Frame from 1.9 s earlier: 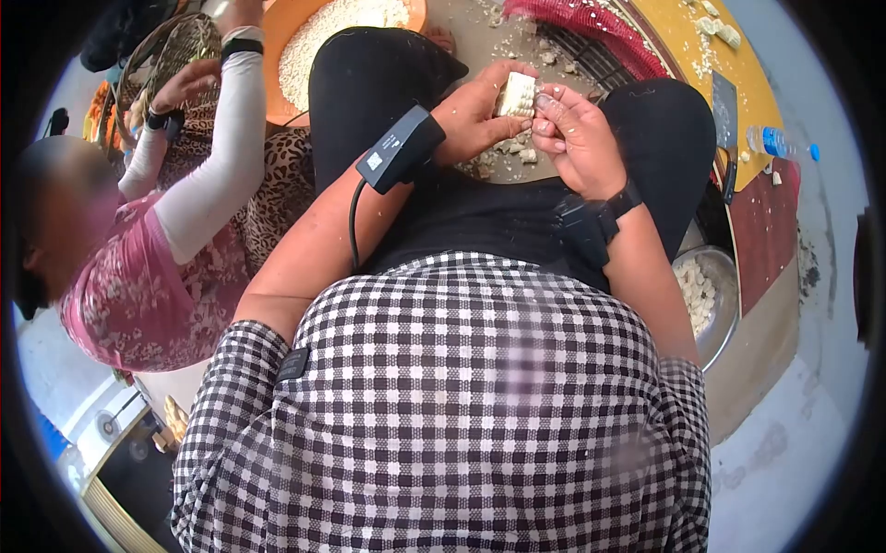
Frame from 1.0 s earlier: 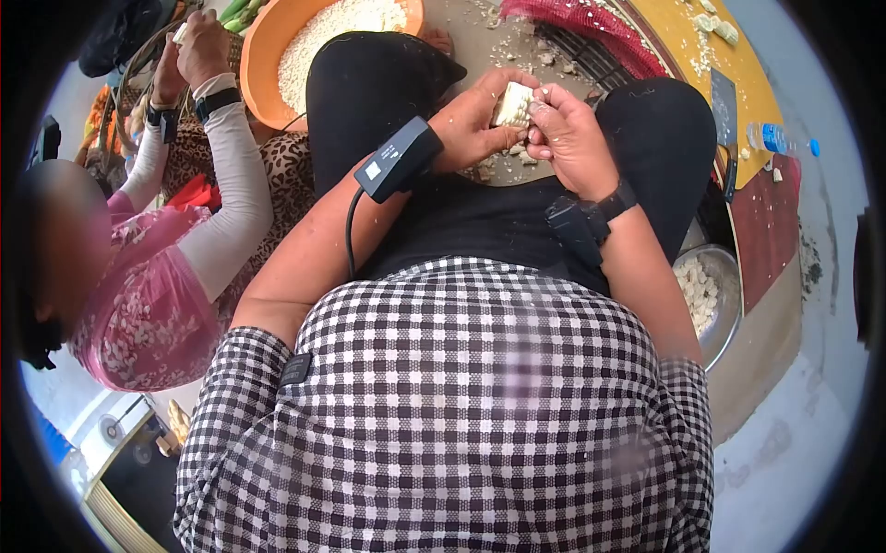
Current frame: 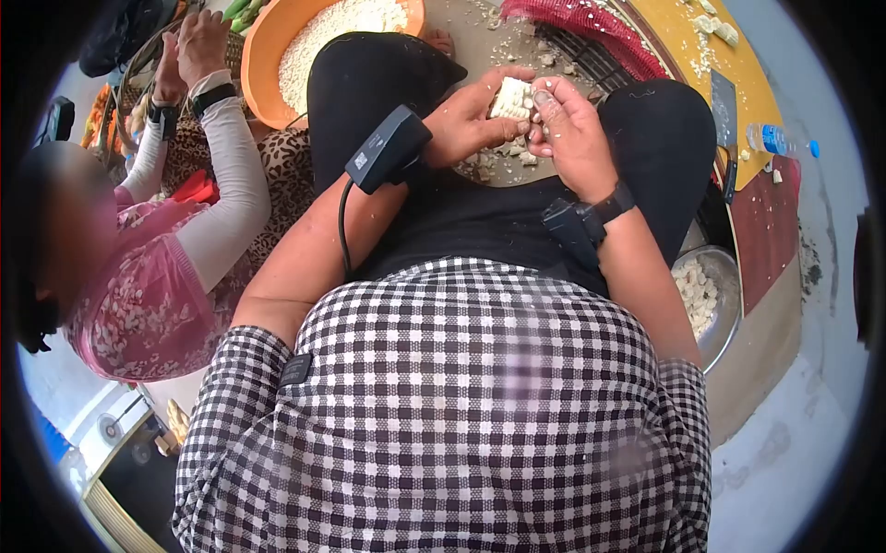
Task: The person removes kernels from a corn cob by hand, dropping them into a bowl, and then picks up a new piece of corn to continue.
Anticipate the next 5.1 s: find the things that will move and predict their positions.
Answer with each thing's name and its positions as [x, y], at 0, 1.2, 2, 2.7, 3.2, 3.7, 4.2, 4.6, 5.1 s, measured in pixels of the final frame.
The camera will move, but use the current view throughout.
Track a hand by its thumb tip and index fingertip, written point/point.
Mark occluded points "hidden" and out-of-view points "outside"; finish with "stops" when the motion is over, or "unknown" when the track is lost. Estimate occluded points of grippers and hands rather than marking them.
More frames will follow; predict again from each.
right hand: [537, 97]/[529, 96] [529, 117]/[531, 116] [530, 102]/[532, 104] [537, 95]/[527, 97] [533, 105]/[530, 103] [532, 105]/[527, 106] [533, 104]/[534, 105] [540, 107]/[538, 111] [549, 105]/[545, 105]

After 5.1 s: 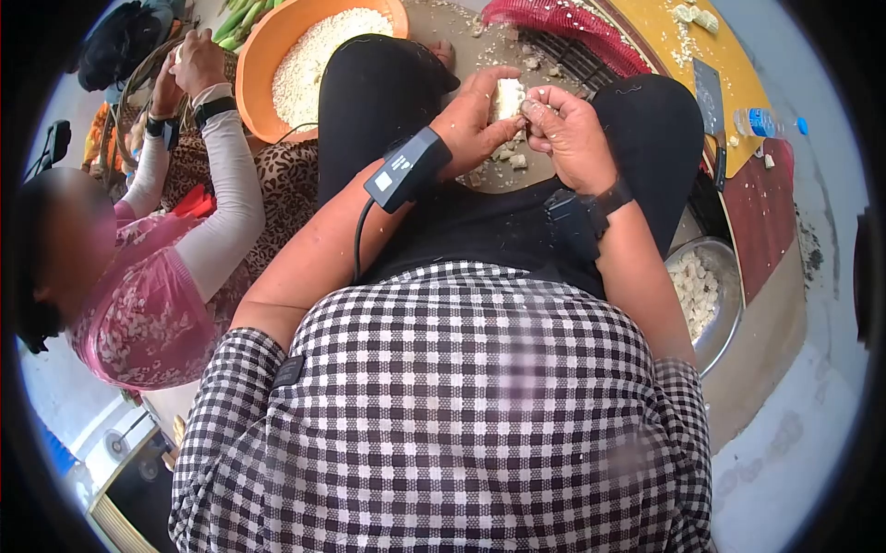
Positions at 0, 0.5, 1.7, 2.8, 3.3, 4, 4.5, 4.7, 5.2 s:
short piece of white corn cob: [508, 100] [504, 88] [523, 102] [519, 109] [520, 109] [522, 117] [521, 118] [520, 115] [512, 107]
left hand: [514, 120]/[514, 73] [520, 110]/[521, 70] [530, 127]/[534, 72] [538, 137]/[543, 81] [538, 133]/[542, 83] [538, 142]/[547, 93] [535, 144]/[547, 94] [539, 142]/[548, 90] [515, 123]/[527, 83]
right hand: [528, 104]/[524, 105] [552, 97]/[549, 96] [548, 95]/[536, 86] [548, 94]/[529, 85] [551, 92]/[533, 80] [541, 112]/[529, 93] [543, 113]/[527, 92] [549, 105]/[531, 89] [540, 105]/[534, 100]

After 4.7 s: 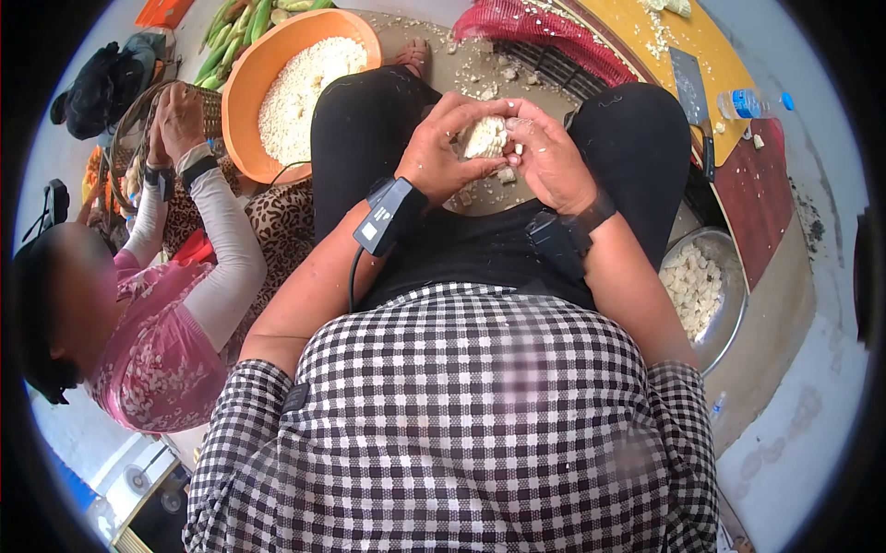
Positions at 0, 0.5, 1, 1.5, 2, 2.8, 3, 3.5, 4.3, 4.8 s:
short piece of white corn cob: [485, 138] [475, 131] [472, 134] [471, 132] [469, 125] [475, 133] stops
left hand: [505, 162]/[507, 110] [480, 147]/[487, 106] [478, 155]/[481, 116] [481, 154]/[483, 119] [477, 143]/[483, 118] [485, 148]/[484, 120] [490, 151]/[481, 116] [487, 148]/[489, 128] [492, 156]/[487, 120] [488, 154]/[484, 121]
right hand: [511, 124]/[493, 110] [501, 126]/[497, 121] [502, 132]/[497, 124] [494, 137]/[493, 130] [496, 135]/[491, 127] [500, 125]/[490, 134] [496, 130]/[491, 144] [490, 138]/[498, 134] stops

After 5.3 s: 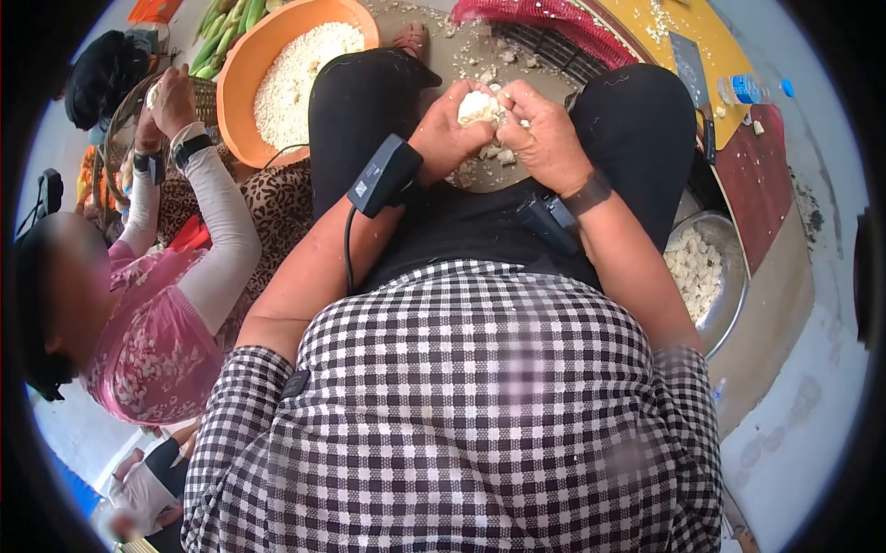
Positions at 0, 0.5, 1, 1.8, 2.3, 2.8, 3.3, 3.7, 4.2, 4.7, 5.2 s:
short piece of white corn cob: [480, 111] [480, 110] [481, 107] [484, 118] [485, 122] [467, 97] [470, 96] [474, 116] [473, 121] [471, 112] [472, 112]
left hand: [492, 131]/[493, 101] [493, 124]/[499, 110] [495, 129]/[493, 97] [497, 137]/[495, 100] [491, 141]/[494, 103] [481, 109]/[477, 84] [466, 92]/[486, 78] [471, 96]/[503, 91] [471, 107]/[494, 109] [470, 110]/[493, 76] [471, 121]/[483, 75]
right hand: [500, 123]/[506, 111] [501, 117]/[508, 112] [516, 102]/[505, 101] [504, 123]/[506, 120] [504, 124]/[507, 123] [532, 106]/[520, 107] [506, 101]/[506, 100] [492, 115]/[483, 104] [493, 119]/[474, 99] [493, 111]/[479, 103] [492, 118]/[477, 113]

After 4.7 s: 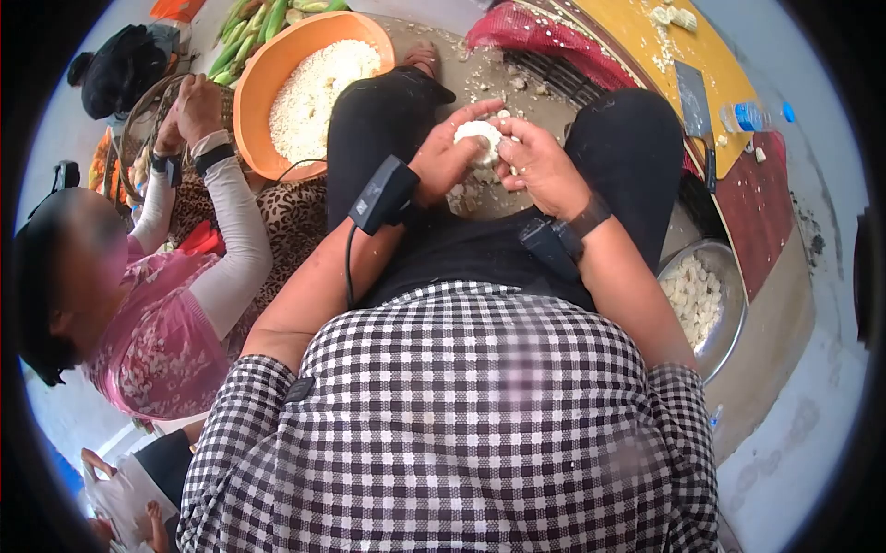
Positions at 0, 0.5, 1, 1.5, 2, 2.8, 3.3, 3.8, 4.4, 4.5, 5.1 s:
short piece of white corn cob: [478, 142] [479, 142] [448, 127] [448, 130] [449, 142] [448, 144] [440, 141] stops
left hand: [477, 141]/[501, 108] [478, 151]/[491, 106] [449, 135]/[448, 87] [461, 149]/[453, 117] [464, 159]/[450, 134] [460, 157]/[442, 128] [457, 156]/[447, 127] [463, 153]/[447, 121] stops
right hand: [499, 143]/[486, 134] [498, 148]/[484, 143] [484, 119]/[468, 116] [475, 116]/[474, 121] [461, 116]/[459, 124] [467, 111]/[461, 123] [447, 122]/[451, 123] [462, 109]/[458, 120] stops

